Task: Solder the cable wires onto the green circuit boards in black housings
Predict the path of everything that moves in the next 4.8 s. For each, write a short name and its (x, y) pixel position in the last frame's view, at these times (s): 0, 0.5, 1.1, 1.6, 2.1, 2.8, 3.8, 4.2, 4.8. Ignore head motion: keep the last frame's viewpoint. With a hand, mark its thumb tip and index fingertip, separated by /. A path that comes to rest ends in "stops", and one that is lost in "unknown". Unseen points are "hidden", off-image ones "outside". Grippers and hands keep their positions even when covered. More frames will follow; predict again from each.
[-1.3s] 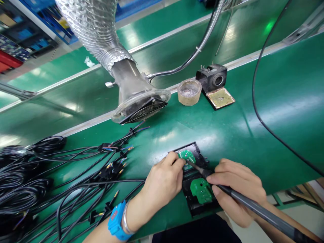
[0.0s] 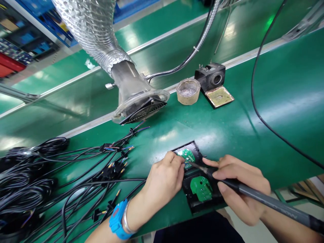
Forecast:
soldering iron: (244, 189) (242, 188) (238, 185) (239, 185) (238, 190) (243, 188) (210, 183) (209, 182) (245, 171)
black housing with green circuit board: (188, 157) (188, 157) (188, 157) (188, 157) (188, 157) (188, 157) (180, 158) (181, 158) (183, 156)
black power cable: (127, 180) (127, 180) (127, 179) (127, 179) (127, 179) (126, 181) (119, 183) (114, 182) (110, 182)
left hand: (181, 164)/(182, 162) (179, 165)/(183, 165) (179, 163)/(184, 162) (180, 165)/(183, 162) (181, 164)/(184, 162) (181, 164)/(182, 162) (176, 167)/(180, 167) (174, 166)/(176, 166) (178, 165)/(179, 166)
right hand: (223, 186)/(217, 181) (220, 184)/(213, 179) (217, 181)/(210, 177) (218, 183)/(211, 177) (218, 184)/(212, 183) (222, 182)/(214, 176) (196, 171)/(194, 164) (197, 171)/(193, 164) (225, 168)/(219, 161)

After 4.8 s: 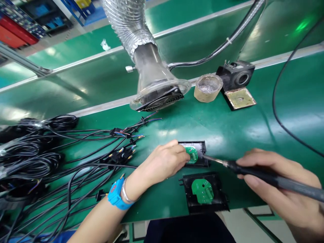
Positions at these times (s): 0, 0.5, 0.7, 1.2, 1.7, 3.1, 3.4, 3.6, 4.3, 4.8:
soldering iron: (271, 179) (247, 181) (245, 181) (244, 180) (243, 181) hidden (216, 181) (216, 176) (213, 179) (241, 206)
black housing with green circuit board: (204, 192) (204, 192) (204, 192) (204, 192) (204, 192) (204, 192) (204, 192) (204, 192) (190, 183) (193, 181)
black power cable: (122, 166) (123, 167) (123, 166) (124, 166) (123, 166) (145, 150) stops
black power cable: hidden hidden hidden hidden hidden (107, 196) (111, 186) (102, 196) (80, 232) (107, 218)
left hand: (189, 161)/(188, 162) (188, 160)/(187, 161) (188, 161)/(187, 161) (189, 161)/(189, 163) (188, 160)/(188, 163) (139, 181)/(145, 170) (138, 180)/(141, 167) (136, 197)/(134, 168) (164, 216)/(149, 222) (198, 199)/(195, 190)
right hand: (245, 172)/(240, 164) (225, 175)/(217, 173) (225, 176)/(216, 173) (226, 175)/(215, 173) (228, 177)/(216, 179) unknown

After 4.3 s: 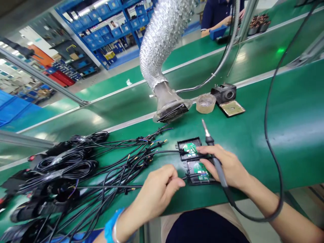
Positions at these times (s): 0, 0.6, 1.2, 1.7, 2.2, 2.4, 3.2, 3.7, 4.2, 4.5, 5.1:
soldering iron: (216, 162) (233, 170) (233, 179) (231, 181) (224, 188) (228, 193) (230, 193) (247, 180) (238, 200) stops
black power cable: (134, 187) (147, 184) (146, 187) (147, 187) (147, 187) (149, 186) (146, 187) (148, 182) (150, 182) stops
left hand: (183, 180)/(173, 190) (205, 173)/(204, 171) (205, 173)/(200, 171) (202, 177)/(199, 178) (194, 179)/(193, 184) (199, 191)/(199, 191) (205, 200)/(206, 189) (196, 174)/(199, 173) (194, 173)/(195, 175) (194, 173)/(197, 172) (193, 172)/(196, 171)
right hand: (205, 161)/(202, 152) (207, 170)/(216, 157) (208, 173)/(216, 160) (207, 177)/(216, 168) (199, 185)/(207, 175) (209, 190)/(210, 179) (216, 188)/(213, 183) (236, 179)/(235, 161) (233, 194)/(221, 187) stops

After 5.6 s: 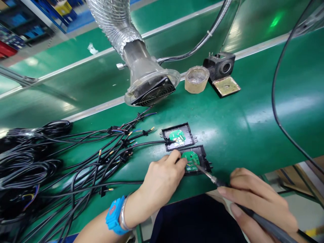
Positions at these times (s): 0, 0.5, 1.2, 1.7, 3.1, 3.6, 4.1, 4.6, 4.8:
soldering iron: (244, 209) (240, 204) (243, 204) (243, 203) (224, 184) (222, 186) (240, 183) (245, 176) (243, 174)
right hand: (234, 200)/(220, 194) (229, 197)/(216, 192) (229, 194)/(215, 189) (229, 195)/(216, 189) (209, 176)/(205, 172) (211, 176)/(203, 173) (217, 176)/(214, 163) (230, 174)/(223, 173) (229, 174)/(220, 173)

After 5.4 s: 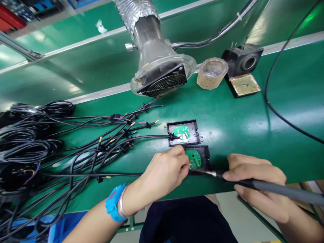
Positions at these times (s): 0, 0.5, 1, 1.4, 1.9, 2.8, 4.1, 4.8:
soldering iron: (255, 184) (256, 183) (257, 176) (275, 191) (256, 183) (259, 180) (262, 185) (262, 176)
right hand: (237, 182)/(229, 182) (236, 179)/(226, 185) (236, 175)/(227, 184) (253, 185)/(242, 194) (238, 179)/(228, 187) (237, 179)/(227, 179) (239, 183)/(231, 183) (241, 180)/(235, 180)

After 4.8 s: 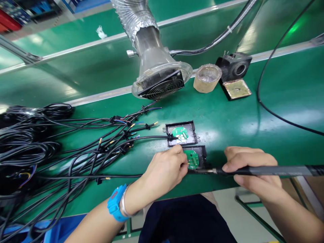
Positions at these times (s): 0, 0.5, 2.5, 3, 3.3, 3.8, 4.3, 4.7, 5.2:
soldering iron: (253, 171) (266, 88) hidden hidden hidden (210, 156) (234, 148) (221, 138) (226, 134)
black housing with green circuit board: (193, 159) (193, 159) (193, 159) (193, 159) (190, 162) (184, 168) (188, 163) stops
black power cable: (126, 176) (129, 176) (146, 188) stops
black power cable: hidden hidden (9, 131) hidden (13, 190) (81, 186) (141, 166) (142, 157) (139, 146)
left hand: (184, 164)/(184, 167) (188, 170)/(186, 168) outside unknown
right hand: (236, 176)/(230, 175) (229, 115)/(218, 108) unknown

